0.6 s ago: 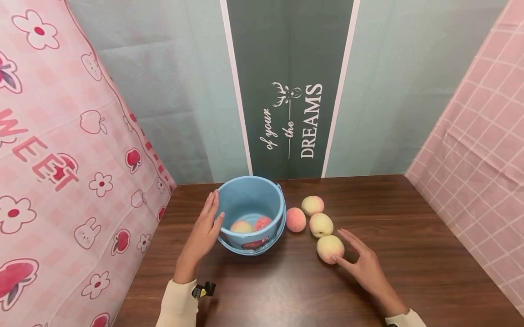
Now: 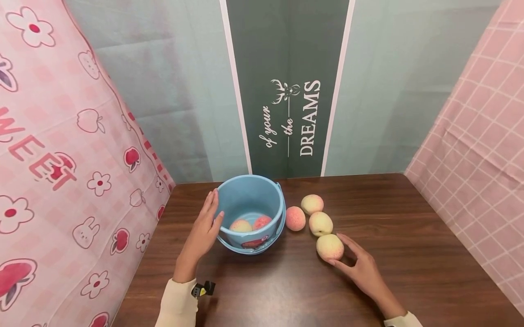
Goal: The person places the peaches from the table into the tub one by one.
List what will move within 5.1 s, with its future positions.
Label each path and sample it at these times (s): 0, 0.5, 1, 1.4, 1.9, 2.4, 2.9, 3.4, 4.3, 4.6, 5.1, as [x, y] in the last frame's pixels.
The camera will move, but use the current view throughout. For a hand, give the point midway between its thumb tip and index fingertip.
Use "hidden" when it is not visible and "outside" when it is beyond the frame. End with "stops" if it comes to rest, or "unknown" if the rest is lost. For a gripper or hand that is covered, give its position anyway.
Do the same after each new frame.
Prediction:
yellow-pink peach: [330, 248] [330, 248] [330, 246] [330, 246] [328, 247] [328, 246] [328, 243] [326, 240] [322, 233] [321, 230] [319, 226]
right hand: [342, 252] [341, 250] [340, 249] [339, 249] [338, 250] [338, 248] [338, 246] [336, 242] [332, 234] [330, 231] [329, 228]

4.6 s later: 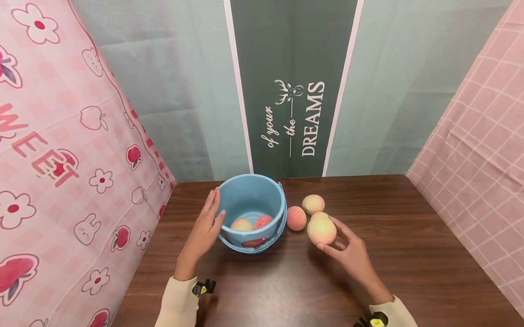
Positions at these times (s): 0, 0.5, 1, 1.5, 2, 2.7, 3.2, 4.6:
yellow-pink peach: [322, 232] [320, 227] [318, 223] [317, 220] [315, 215] [307, 210] [301, 207] [282, 200]
right hand: [331, 233] [330, 229] [328, 226] [326, 222] [322, 217] [316, 212] [310, 208] [289, 201]

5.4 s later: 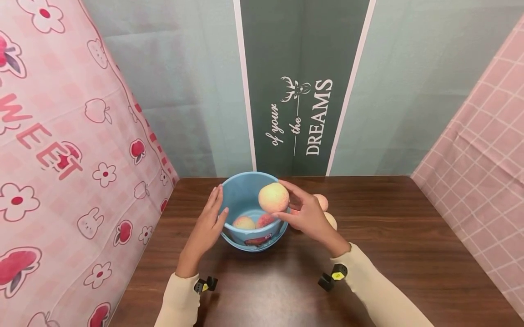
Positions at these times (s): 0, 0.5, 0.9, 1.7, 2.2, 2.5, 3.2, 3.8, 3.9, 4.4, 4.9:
yellow-pink peach: [273, 198] [267, 198] [265, 199] [264, 196] [258, 208] [252, 209] stops
right hand: [281, 200] [274, 200] [270, 200] [270, 198] [272, 196] [272, 197] [275, 197] [293, 195] [299, 197] [319, 207] [328, 215]

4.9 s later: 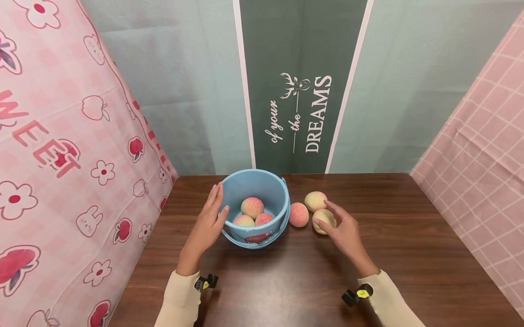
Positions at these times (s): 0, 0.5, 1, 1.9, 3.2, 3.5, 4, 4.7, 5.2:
right hand: [327, 212] [331, 217] [332, 220] [333, 224] [329, 222] [329, 222] [327, 222] [328, 221] [331, 216]

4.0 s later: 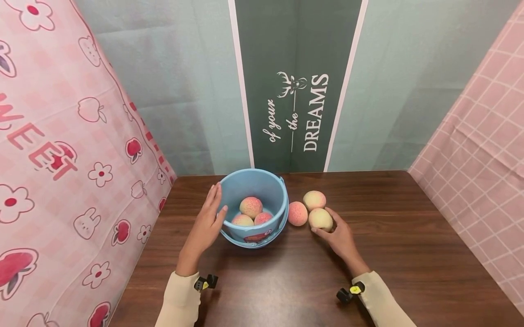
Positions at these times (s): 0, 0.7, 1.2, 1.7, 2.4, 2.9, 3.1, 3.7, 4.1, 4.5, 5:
yellow-pink peach: [320, 220] [321, 219] [323, 215] [324, 209] [320, 203] [318, 198] [316, 196] [312, 192] [309, 190] [304, 188] [293, 186]
right hand: [326, 220] [327, 219] [330, 214] [330, 209] [327, 202] [324, 197] [323, 195] [320, 192] [317, 190] [311, 188] [299, 186]

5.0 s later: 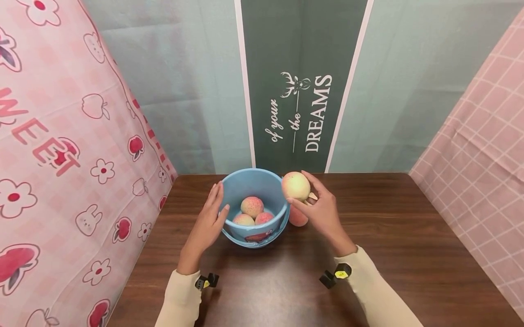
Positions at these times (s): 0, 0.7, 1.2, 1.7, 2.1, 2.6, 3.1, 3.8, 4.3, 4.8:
yellow-pink peach: [296, 187] [281, 190] [277, 188] [271, 190] [267, 192] [265, 193] [263, 194] [239, 204] stops
right hand: [301, 186] [285, 189] [281, 189] [275, 191] [272, 193] [269, 195] [266, 198] [271, 199] [283, 195] [294, 195]

